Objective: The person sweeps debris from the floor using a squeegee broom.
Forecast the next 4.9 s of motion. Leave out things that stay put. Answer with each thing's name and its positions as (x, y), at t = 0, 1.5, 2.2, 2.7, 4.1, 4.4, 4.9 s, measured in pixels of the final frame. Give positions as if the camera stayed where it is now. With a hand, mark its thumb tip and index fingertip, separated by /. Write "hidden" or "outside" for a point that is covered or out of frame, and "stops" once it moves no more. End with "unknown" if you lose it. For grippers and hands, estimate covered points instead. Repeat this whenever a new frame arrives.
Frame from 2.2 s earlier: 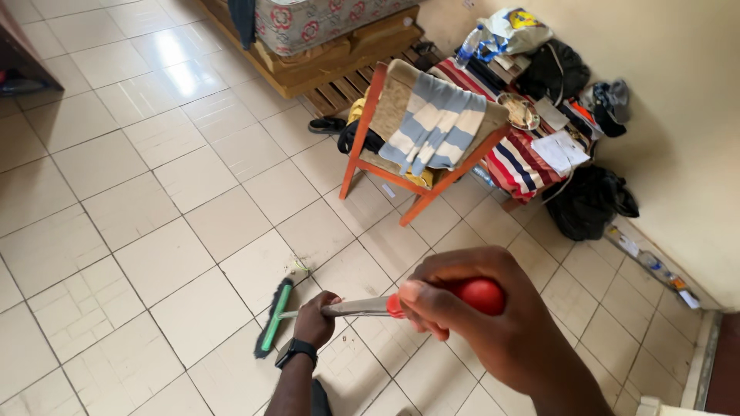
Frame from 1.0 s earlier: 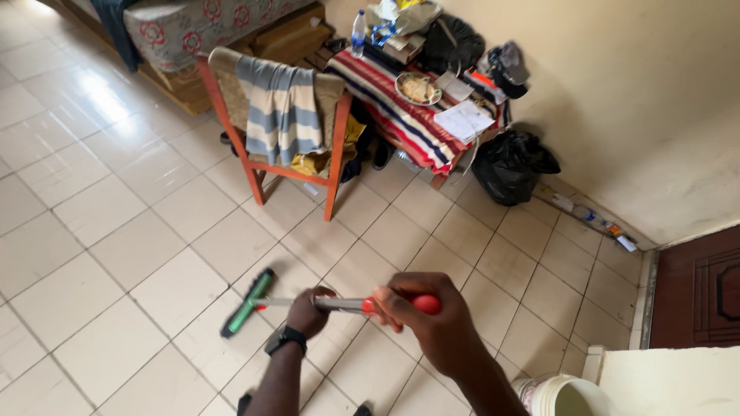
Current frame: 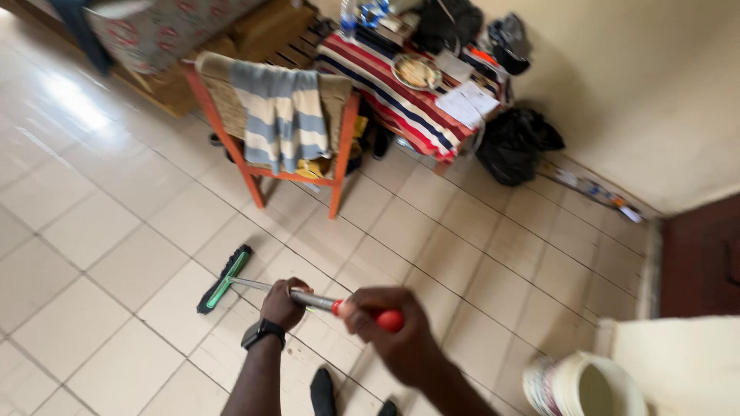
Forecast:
green broom with red-gripped metal handle: (301, 296) (311, 266) (327, 215) (333, 227) (363, 242) (352, 254) (296, 235)
left hand: (307, 293)/(305, 290) (321, 275)/(328, 273) (342, 215)/(332, 214) (344, 230)/(335, 231) (363, 248)/(359, 243) (354, 260)/(350, 262) (305, 240)/(298, 244)
right hand: (345, 308)/(352, 331) (350, 243)/(355, 279) (362, 228)/(352, 240) (362, 223)/(355, 252) (416, 234)/(414, 265) (423, 224)/(421, 262) (344, 209)/(344, 241)

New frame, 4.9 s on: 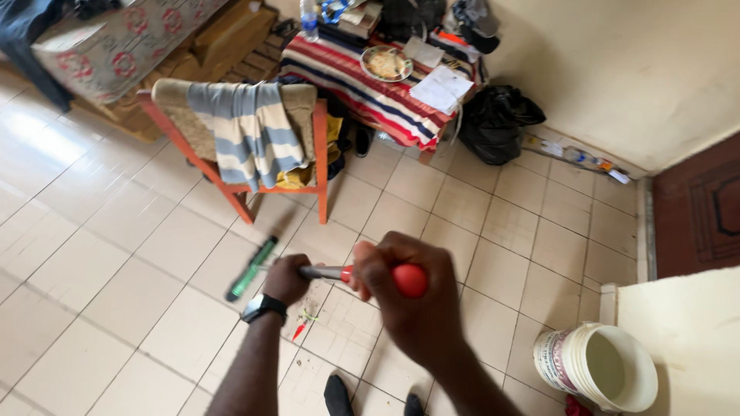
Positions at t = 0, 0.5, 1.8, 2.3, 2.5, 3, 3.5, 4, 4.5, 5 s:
green broom with red-gripped metal handle: (310, 272) (358, 301) (364, 349) (366, 371) (298, 401) outside outside outside (357, 388) (417, 396)
left hand: (317, 268)/(310, 273) (348, 304)/(347, 299) (353, 334)/(342, 335) (363, 328)/(358, 342) (311, 354)/(311, 354) outside (273, 398)/(273, 392) outside (341, 369)/(335, 376) (362, 385)/(352, 382)
right hand: (363, 254)/(368, 287) (413, 303)/(424, 322) (421, 352)/(446, 356) (433, 394)/outside outside outside outside outside (438, 387)/(457, 374) outside

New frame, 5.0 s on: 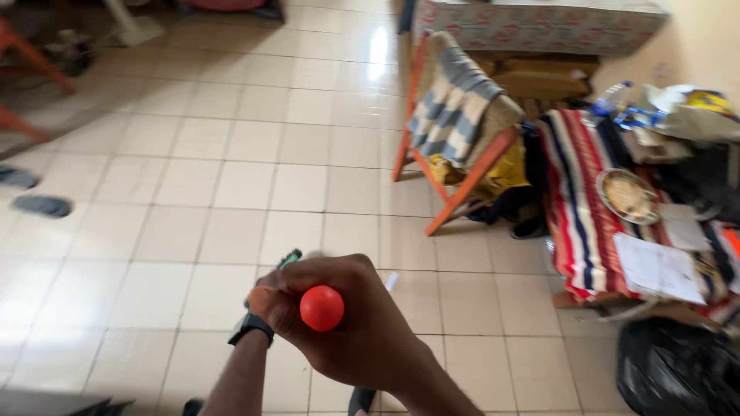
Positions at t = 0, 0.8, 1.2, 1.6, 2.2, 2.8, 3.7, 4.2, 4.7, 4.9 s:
green broom with red-gripped metal handle: (289, 283) (273, 380) (269, 415) outside (396, 398) (371, 411) (384, 358) (307, 323) (343, 339) (340, 334)
small red scrap: (319, 273) (319, 273) (319, 273) (319, 273) (319, 273) (319, 273) (319, 273) (319, 273) (337, 288) (405, 319)
left hand: (291, 282)/(291, 276) (300, 339)/(291, 347) (302, 371)/(304, 359) (276, 384)/(271, 385) (371, 360)/(370, 363) (348, 385)/(337, 376) (357, 332)/(353, 324) (328, 314)/(321, 306) (376, 331)/(369, 332) (362, 330)/(362, 334)
right hand: (264, 303)/(289, 316) outside outside outside outside outside outside (365, 357)/(357, 388) (450, 407)/outside (404, 414)/outside

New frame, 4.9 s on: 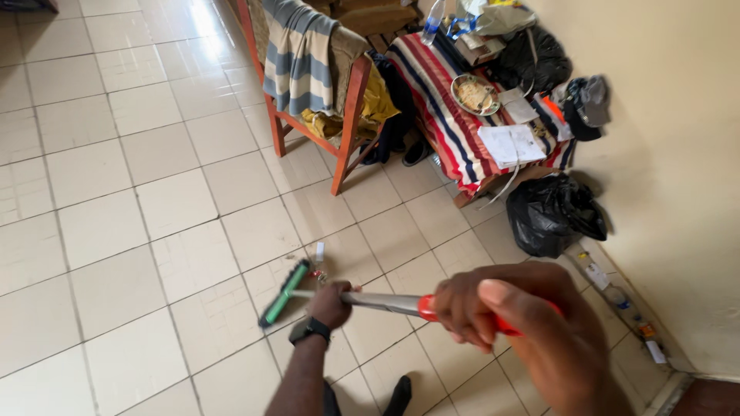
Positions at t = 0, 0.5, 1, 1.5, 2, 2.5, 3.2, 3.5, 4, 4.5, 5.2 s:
green broom with red-gripped metal handle: (351, 298) (303, 274) (445, 285) (451, 284) (352, 268) (410, 274) (274, 247) (315, 244) (420, 277) (394, 244) (536, 250)
small white paper scrap: (319, 251) (319, 251) (332, 251) (360, 256) stops
left hand: (351, 294)/(353, 298) (308, 275)/(292, 275) (417, 290)/(421, 285) (419, 276)/(408, 280) (352, 269)/(341, 268) (406, 281)/(400, 282) (286, 251)/(273, 248) (325, 253)/(318, 243) (411, 286)/(407, 286) (379, 250)/(364, 246) (491, 264)/(491, 264)
right hand: (500, 287)/(503, 338) (353, 276)/(350, 301) (613, 273)/(599, 291) (618, 281)/(597, 318) (404, 271)/(407, 294) (565, 263)/(551, 307) (300, 266)/(295, 272) (357, 256)/(353, 263) (555, 271)/(545, 294) (462, 255)/(457, 265) (704, 244)/(679, 250)

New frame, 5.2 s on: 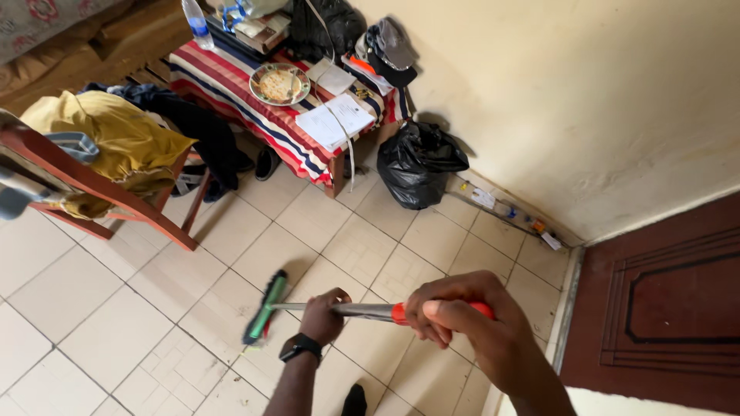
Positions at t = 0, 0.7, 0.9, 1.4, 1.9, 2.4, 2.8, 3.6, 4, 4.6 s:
green broom with red-gripped metal handle: (343, 309) (353, 282) (366, 271) (345, 216) (351, 211) (377, 219) (349, 204) (430, 279) (424, 268) (452, 276)
left hand: (347, 304)/(348, 303) (352, 279)/(348, 274) (361, 273)/(362, 271) (348, 229)/(344, 225) (358, 218)/(349, 213) (374, 240)/(377, 241) (352, 220)/(340, 217) (412, 283)/(423, 276) (416, 268)/(402, 262) (440, 285)/(441, 285)
right hand: (435, 306)/(415, 321) (402, 296)/(400, 310) (439, 273)/(448, 297) (406, 200)/(392, 219) (383, 213)/(379, 229) (469, 200)/(468, 229) (403, 208)/(394, 229) (517, 300)/(510, 324) (493, 292)/(482, 309) (574, 296)/(568, 327)

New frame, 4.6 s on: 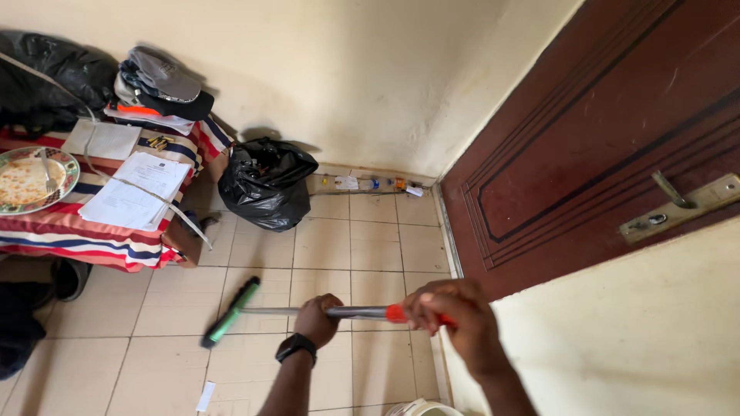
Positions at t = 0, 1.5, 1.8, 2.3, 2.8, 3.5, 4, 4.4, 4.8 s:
green broom with red-gripped metal handle: (338, 312) (353, 344) (302, 392) outside outside outside outside outside outside
left hand: (338, 310)/(339, 309) (338, 326)/(339, 327) (293, 359)/(279, 371) outside (283, 407)/outside outside outside outside outside
right hand: (433, 295)/(442, 327) (450, 327)/(466, 364) (387, 411)/outside outside outside outside outside outside outside

